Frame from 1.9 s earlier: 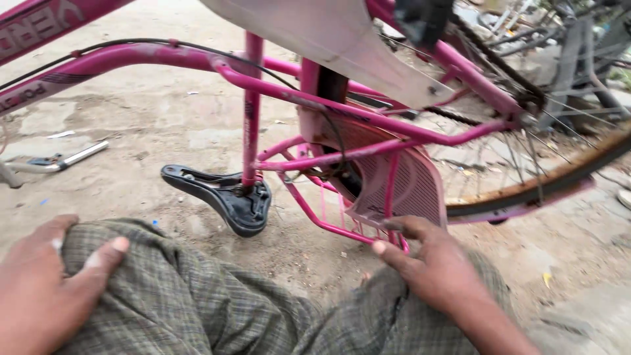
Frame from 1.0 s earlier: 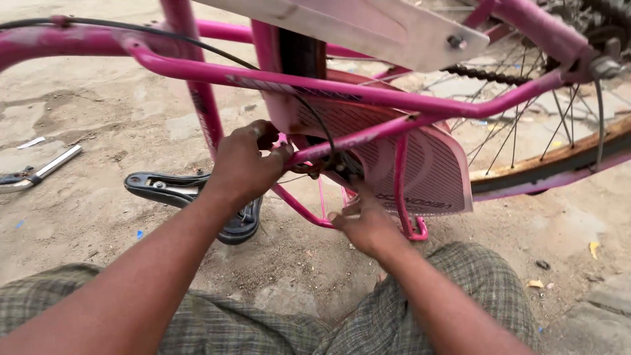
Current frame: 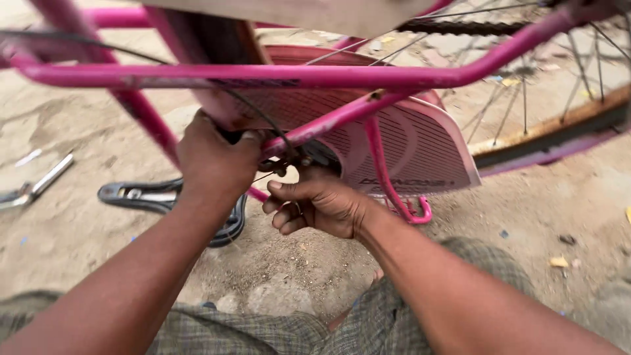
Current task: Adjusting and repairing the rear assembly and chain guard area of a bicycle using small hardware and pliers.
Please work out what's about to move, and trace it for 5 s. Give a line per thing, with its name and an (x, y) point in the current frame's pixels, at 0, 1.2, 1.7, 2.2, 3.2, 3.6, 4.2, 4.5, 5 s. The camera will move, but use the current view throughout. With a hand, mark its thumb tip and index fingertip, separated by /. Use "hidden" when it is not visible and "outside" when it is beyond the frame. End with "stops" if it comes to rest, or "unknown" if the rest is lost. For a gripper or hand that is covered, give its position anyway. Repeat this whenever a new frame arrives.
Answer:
pink mesh wheel skirt guard: (370, 133) (345, 119) (359, 117) (352, 106) (306, 87) (327, 96) (334, 97) (331, 97) (336, 103)
left hand: (256, 132)/(233, 125) (249, 130)/(214, 104) (246, 103)/(234, 79) (204, 99)/(202, 69) (186, 90)/(174, 38) (239, 147)/(249, 101) (244, 148)/(251, 113) (249, 146)/(255, 109) (254, 142)/(260, 117)
right hand: (276, 184)/(268, 194) (266, 192)/(285, 177) (294, 253)/(305, 239) (402, 163)/(445, 128) (207, 186)/(230, 159) (219, 184)/(237, 162) (215, 189)/(231, 185) (221, 193)/(242, 180) (250, 200)/(270, 188)

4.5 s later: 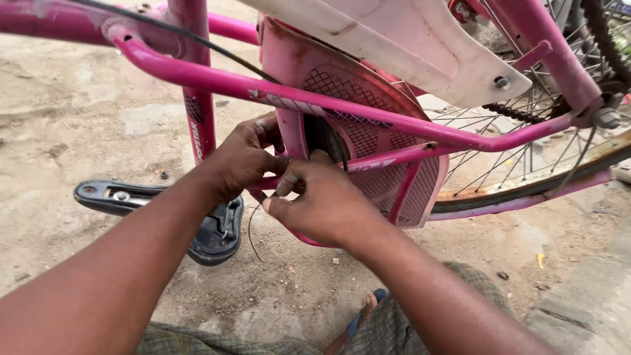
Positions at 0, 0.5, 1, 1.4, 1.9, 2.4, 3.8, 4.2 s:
pink mesh wheel skirt guard: (373, 138) (358, 144) (357, 146) (358, 145) (367, 139) (371, 132) (376, 123) (368, 122)
left hand: (294, 167)/(306, 132) (295, 163)/(303, 140) (292, 163)/(302, 139) (284, 164)/(298, 137) (282, 164)/(300, 128) (279, 165)/(299, 127) (286, 171)/(279, 157) (307, 157)/(303, 127)
right hand: (270, 210)/(288, 199) (300, 221)/(317, 212) (303, 231)/(320, 219) (277, 221)/(303, 218) (245, 187)/(280, 209) (243, 178)/(260, 198) (263, 187)/(287, 198) (263, 188)/(285, 202)

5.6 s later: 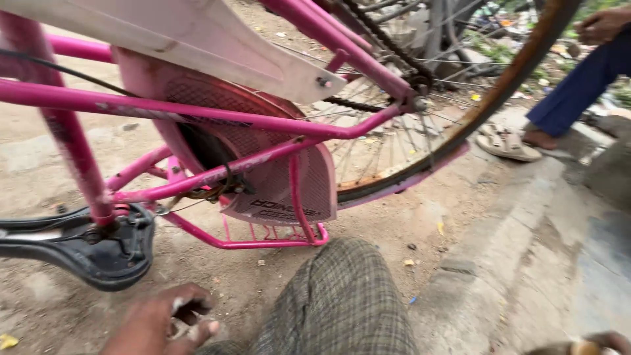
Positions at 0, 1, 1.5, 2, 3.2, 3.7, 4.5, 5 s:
plastic jar of nuts and bolts: hidden outside outside outside outside outside (509, 327) (236, 349)
left hand: (213, 325)/(205, 308) outside outside/(475, 345) outside (489, 342)/(482, 328) (482, 343)/(481, 327) outside/(316, 348) (167, 302)/(248, 289)
right hand: (582, 345)/(596, 328) outside outside/(528, 341) outside outside outside (476, 347)/(546, 302) outside/(229, 285)

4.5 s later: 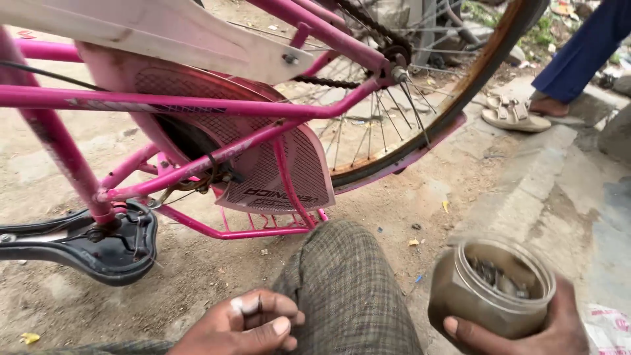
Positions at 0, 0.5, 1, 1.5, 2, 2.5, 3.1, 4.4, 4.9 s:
plastic jar of nuts and bolts: (490, 294) (200, 297) outside outside (217, 351) (226, 342) (217, 345) (212, 346) outside
left hand: (289, 321)/(296, 314) (138, 256)/(225, 255) (30, 343)/(153, 321) (83, 319)/(182, 314) (196, 343)/(200, 311) (200, 354)/(202, 341) (194, 354)/(191, 336) (172, 344)/(187, 333) outside/(180, 330)
right hand: (457, 314)/(532, 270) outside/(202, 247) outside/(132, 314) outside/(181, 299) outside/(221, 300) outside/(231, 293) outside/(222, 295) outside/(222, 289) outside/(217, 299)

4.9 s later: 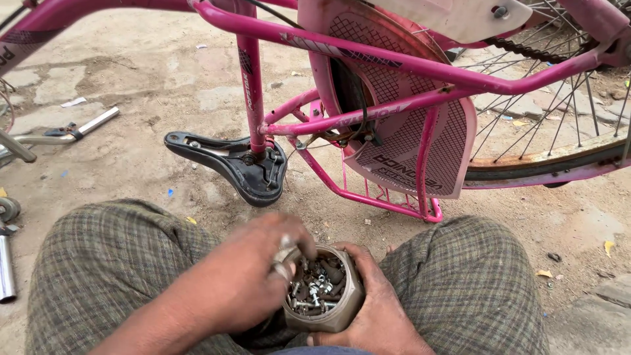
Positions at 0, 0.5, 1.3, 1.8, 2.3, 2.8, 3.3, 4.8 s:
plastic jar of nuts and bolts: (323, 294) (319, 289) (314, 276) (313, 286) (320, 288) (323, 306) (337, 308) outside
left hand: (276, 275)/(305, 262) (320, 326)/(295, 232) (334, 310)/(313, 225) (334, 339)/(321, 239) outside/(330, 249) outside/(324, 260) (309, 286)/(306, 281) (366, 268)/(356, 266)
right hand: (311, 342)/(334, 246) (309, 335)/(329, 243) (300, 336)/(324, 247) (304, 348)/(327, 247) (308, 336)/(333, 250) (313, 346)/(335, 265) outside/(338, 257) outside

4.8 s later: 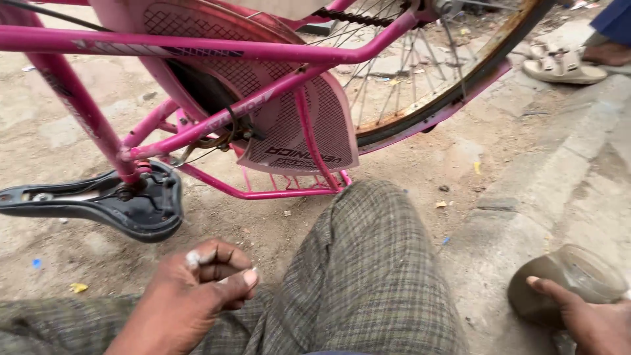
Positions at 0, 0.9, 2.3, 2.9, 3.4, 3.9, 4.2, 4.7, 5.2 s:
plastic jar of nuts and bolts: (564, 288) (547, 289) hidden hidden hidden hidden hidden hidden hidden
small silver bolt: (254, 269) (261, 272) (207, 247) hidden hidden (233, 249) (227, 253) (217, 227) (207, 202)
left hand: (253, 273)/(246, 275) (252, 271)/(254, 274) (187, 223)/(198, 276) (203, 231)/(220, 271) (217, 225)/(234, 253) (215, 225)/(236, 258) (214, 235)/(224, 270) (193, 266)/(199, 282) (172, 249)/(177, 246)
right hand: (535, 282)/(604, 293) (372, 261)/(379, 246) (215, 242)/(221, 241) (225, 243)/(230, 239) (237, 243)/(242, 237) (237, 246)/(241, 237) (235, 252)/(236, 241) (213, 267)/(216, 261) (212, 209)/(208, 203)

